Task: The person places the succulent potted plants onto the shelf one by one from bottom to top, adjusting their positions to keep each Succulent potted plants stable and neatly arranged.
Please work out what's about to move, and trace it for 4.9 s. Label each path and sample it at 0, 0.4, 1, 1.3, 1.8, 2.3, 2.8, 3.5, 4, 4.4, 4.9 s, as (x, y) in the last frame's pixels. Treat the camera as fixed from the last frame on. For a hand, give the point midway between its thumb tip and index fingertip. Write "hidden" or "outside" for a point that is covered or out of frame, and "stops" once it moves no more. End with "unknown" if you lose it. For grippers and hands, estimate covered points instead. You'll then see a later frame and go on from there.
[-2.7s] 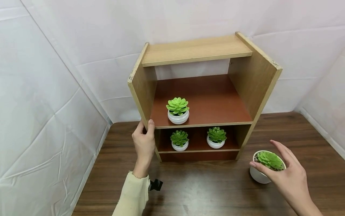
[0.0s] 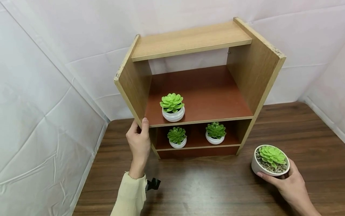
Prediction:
succulent in large white pot with pebbles: (270, 161) (270, 162) (270, 161) (270, 161) (268, 162) (268, 162) (263, 161) (260, 162) (260, 159) (258, 158) (254, 157)
right hand: (266, 160) (265, 160) (266, 159) (266, 160) (264, 160) (263, 160) (260, 160) (257, 160) (257, 157) (256, 156) (252, 155)

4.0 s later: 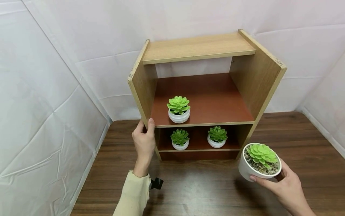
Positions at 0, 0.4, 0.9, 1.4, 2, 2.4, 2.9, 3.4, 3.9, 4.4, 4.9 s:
succulent in large white pot with pebbles: (259, 163) (258, 162) (255, 161) (252, 159) (248, 155) (246, 153) (250, 147) (250, 145) (247, 140) (245, 135) (246, 131)
right hand: (256, 162) (256, 161) (252, 159) (250, 157) (246, 153) (244, 153) (249, 149) (248, 146) (245, 141) (244, 138) (245, 132)

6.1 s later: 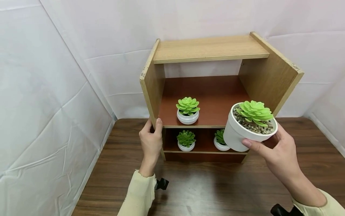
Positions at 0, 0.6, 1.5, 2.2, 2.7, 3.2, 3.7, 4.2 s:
succulent in large white pot with pebbles: (250, 125) (247, 116) (242, 106) (238, 102) (235, 102) stops
right hand: (248, 127) (244, 118) (237, 108) (233, 103) (231, 102) (231, 102) (231, 102) (240, 106)

